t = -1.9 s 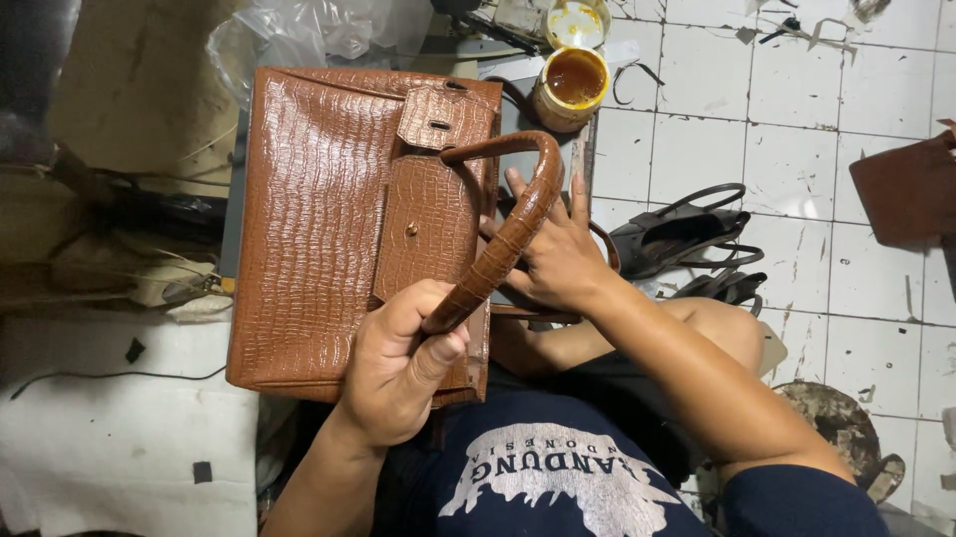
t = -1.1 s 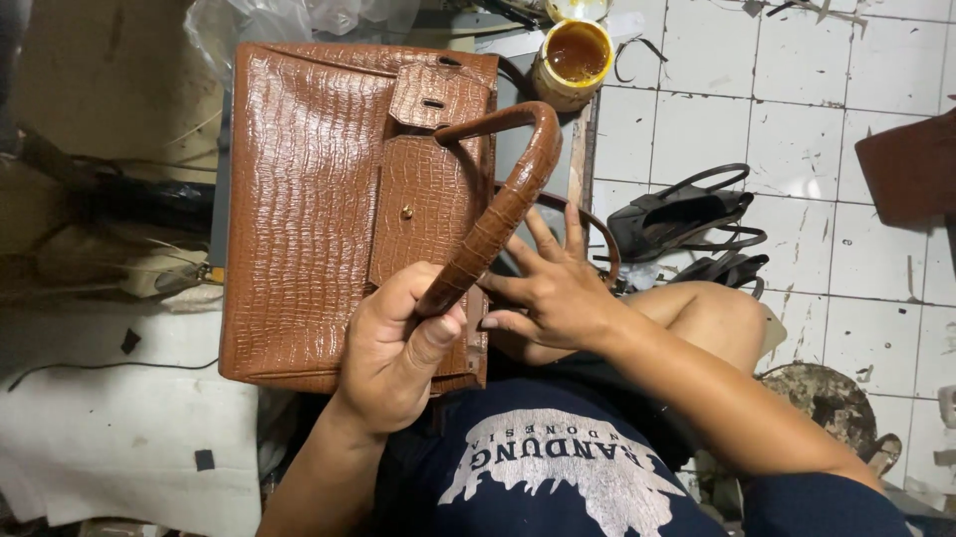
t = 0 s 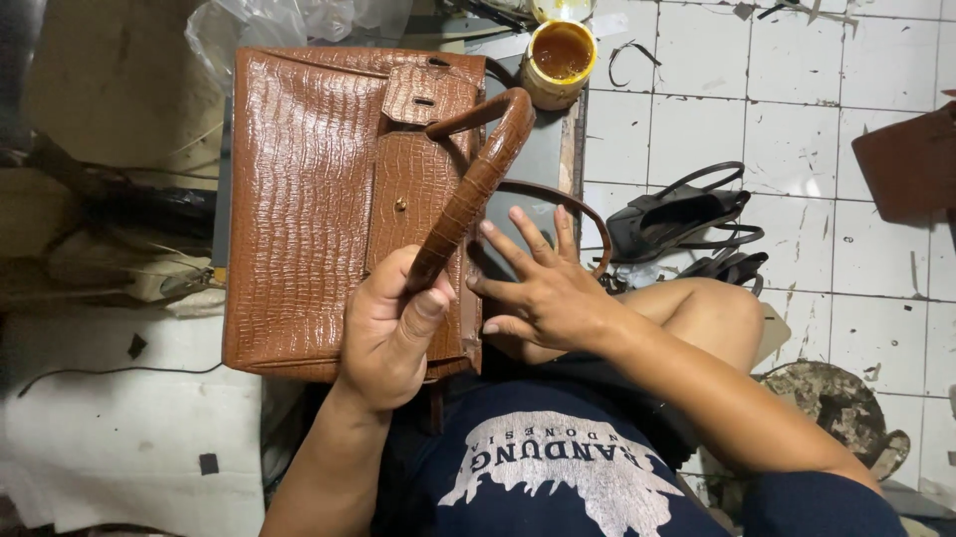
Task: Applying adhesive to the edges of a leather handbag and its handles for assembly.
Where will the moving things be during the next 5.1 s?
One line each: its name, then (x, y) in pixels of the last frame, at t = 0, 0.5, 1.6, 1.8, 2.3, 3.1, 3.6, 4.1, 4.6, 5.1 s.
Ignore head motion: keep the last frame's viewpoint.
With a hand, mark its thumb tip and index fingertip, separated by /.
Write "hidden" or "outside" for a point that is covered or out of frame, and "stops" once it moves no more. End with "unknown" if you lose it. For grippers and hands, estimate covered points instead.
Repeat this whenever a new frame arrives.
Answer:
brown crocodile-pattern leather handbag: (354, 215) (362, 212) (364, 223) (368, 228) (352, 234) (248, 155) (299, 117) (267, 131) (202, 128) (211, 126)
left hand: (439, 290)/(457, 301) (441, 284)/(458, 296) (455, 293)/(471, 300) (449, 300)/(489, 281) (451, 145)/(455, 139) (276, 351)/(234, 273) (418, 360)/(389, 286) (371, 365)/(343, 292) (367, 357)/(326, 280) (365, 308)/(331, 244)
right hand: (486, 330)/(481, 285) (485, 352)/(466, 276) (546, 210)/(613, 93) (522, 152)/(583, 16) (552, 174)/(617, 47) (594, 106)/(667, 42) (617, 154)/(661, 58) (547, 114)/(557, 58) (559, 110)/(573, 66) (738, 83)/(793, 33)

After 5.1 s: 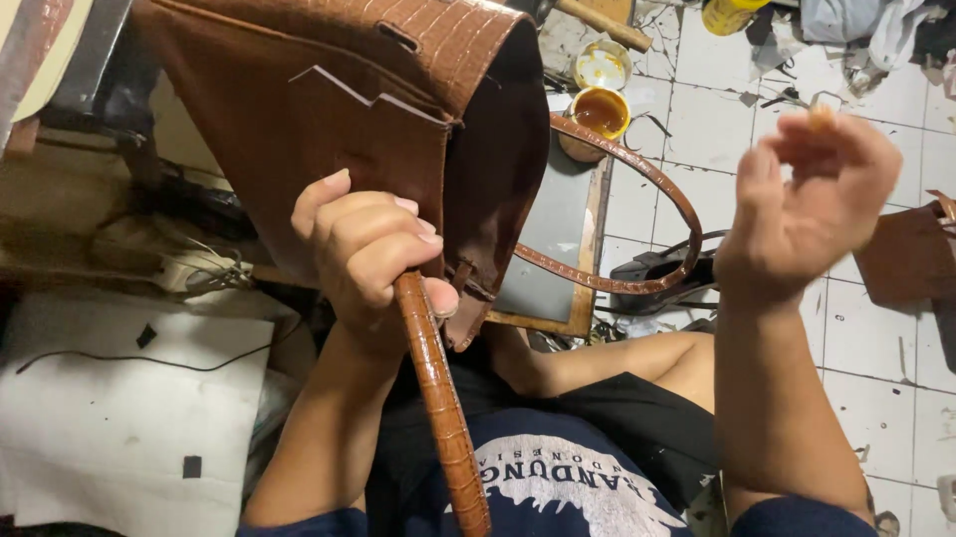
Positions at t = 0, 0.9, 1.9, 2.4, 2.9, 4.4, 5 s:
brown crocodile-pattern leather handbag: (358, 134) (415, 135) (425, 147) (453, 149) (441, 143) (438, 132) (428, 129)
left hand: (458, 298)/(425, 244) (503, 342)/(472, 281) (533, 380)/(510, 332) (553, 388)/(532, 334) (537, 382)/(517, 329) (532, 366)/(505, 316) (539, 374)/(514, 320)
right hand: (767, 151)/(819, 116) (525, 279)/(524, 250) (512, 277)/(517, 246) (511, 272)/(532, 254) (508, 297)/(519, 281) (503, 311)/(499, 277) (610, 285)/(604, 250)

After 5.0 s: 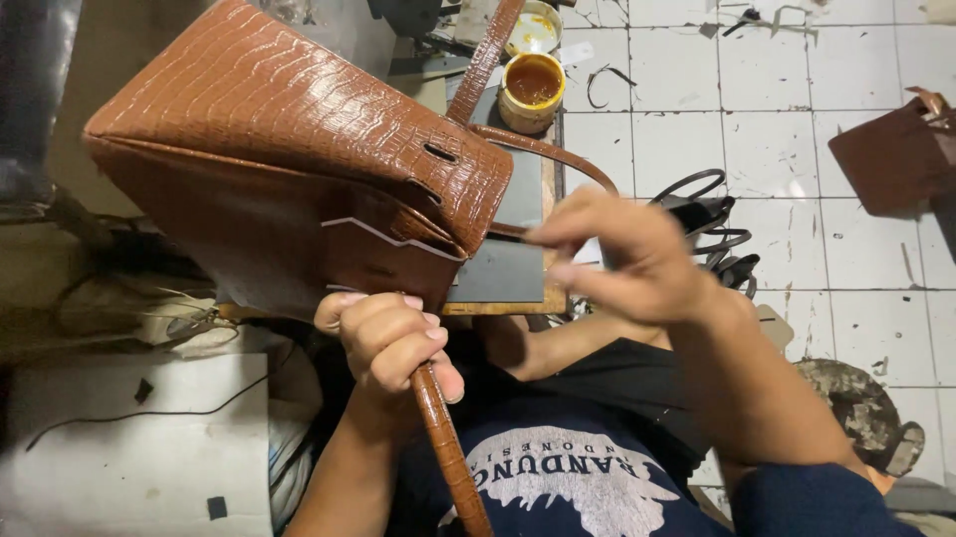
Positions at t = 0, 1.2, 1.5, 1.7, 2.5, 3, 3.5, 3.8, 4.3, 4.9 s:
brown crocodile-pattern leather handbag: (299, 164) (308, 172) (289, 176) (289, 181) (277, 183) (272, 190) (268, 183) (255, 192) (217, 217) (226, 225)
left hand: (471, 395)/(443, 340) (461, 379)/(433, 325) (448, 400)/(417, 342) (446, 406)/(416, 351) (431, 412)/(402, 353) (422, 408)/(393, 349) (424, 405)/(394, 350) (407, 418)/(381, 360) (429, 384)/(386, 370) (303, 306)/(195, 194)
right hand: (548, 277)/(534, 242) (484, 307)/(475, 271) (451, 312)/(457, 288) (446, 314)/(457, 284) (454, 344)/(449, 281) (458, 353)/(457, 278) (459, 337)/(466, 286) (537, 195)/(611, 122) (495, 98)/outside (482, 144)/(524, 65)

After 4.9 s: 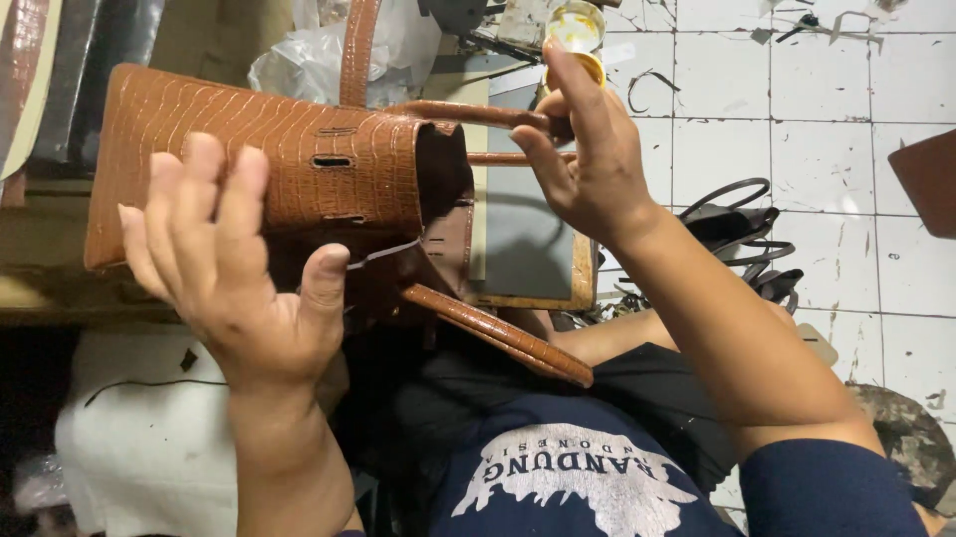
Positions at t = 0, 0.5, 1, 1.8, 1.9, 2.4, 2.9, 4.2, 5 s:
brown crocodile-pattern leather handbag: (281, 182) (260, 193) (262, 186) (260, 186) (258, 185) (265, 181) (266, 182) (274, 198) (274, 195)
left hand: (340, 252)/(258, 153) (316, 291)/(282, 205) (327, 291)/(294, 207) (312, 301)/(291, 211) (317, 303)/(289, 212) (319, 306)/(290, 213) (317, 298)/(289, 210) (333, 304)/(304, 222) (319, 317)/(296, 230)
right hand: (511, 128)/(551, 50) (596, 80)/(606, 15) (536, 131)/(559, 76) (502, 263)/(478, 213) (474, 264)/(465, 206) (459, 267)/(478, 228) (456, 276)/(474, 199) (544, 125)/(568, 70) (471, 266)/(472, 243)

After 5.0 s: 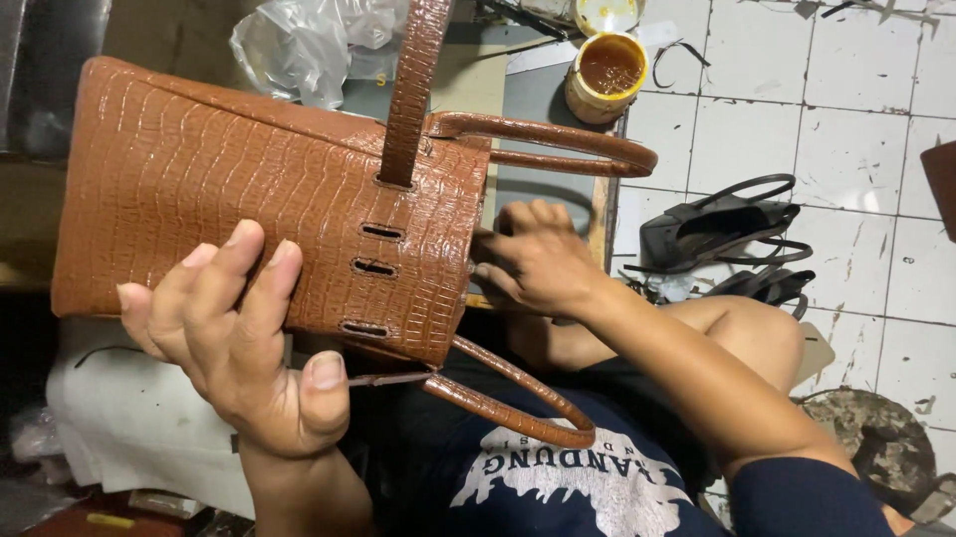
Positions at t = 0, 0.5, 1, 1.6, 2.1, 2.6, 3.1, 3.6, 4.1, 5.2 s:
left hand: (326, 362)/(297, 245) (330, 364)/(307, 255) (326, 358)/(299, 247) (333, 346)/(304, 241) (339, 347)/(312, 245) (335, 337)/(306, 238) (326, 357)/(299, 241) (327, 371)/(300, 254) (330, 378)/(302, 259) (371, 435)/(293, 245)
right hand: (482, 268)/(483, 241) (510, 238)/(512, 224) (466, 303)/(479, 228) (683, 106)/(683, 80) (567, 139)/(581, 86) (592, 143)/(618, 109) (714, 184)/(742, 161) (472, 318)/(470, 247) (475, 358)/(461, 287) (589, 179)/(622, 79)

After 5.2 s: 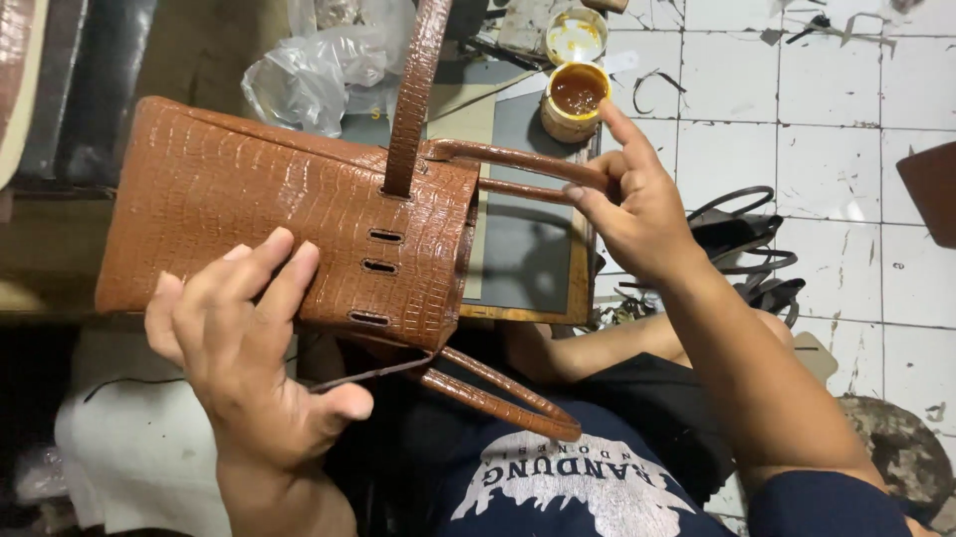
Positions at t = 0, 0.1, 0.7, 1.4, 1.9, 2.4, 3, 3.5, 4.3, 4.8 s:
brown crocodile-pattern leather handbag: (288, 221) (293, 224) (305, 273) (246, 323) (262, 322) (273, 304) (258, 308) (253, 300) stops
left hand: (379, 407)/(313, 249) (361, 404)/(302, 238) (406, 267)/(362, 209) (219, 334)/(252, 308) (318, 366)/(305, 311) (350, 349)/(329, 303) (370, 340)/(343, 286) (382, 306)/(353, 253) (398, 309)/(371, 247) (412, 316)/(382, 260)
right hand: (577, 195)/(601, 106) (580, 199)/(606, 111) (578, 195)/(643, 81) (533, 222)/(660, 52) (578, 199)/(669, 77) (582, 248)/(639, 171) (549, 147)/(575, 88) (589, 154)/(620, 137) (502, 310)/(489, 306) (514, 321)/(501, 314)

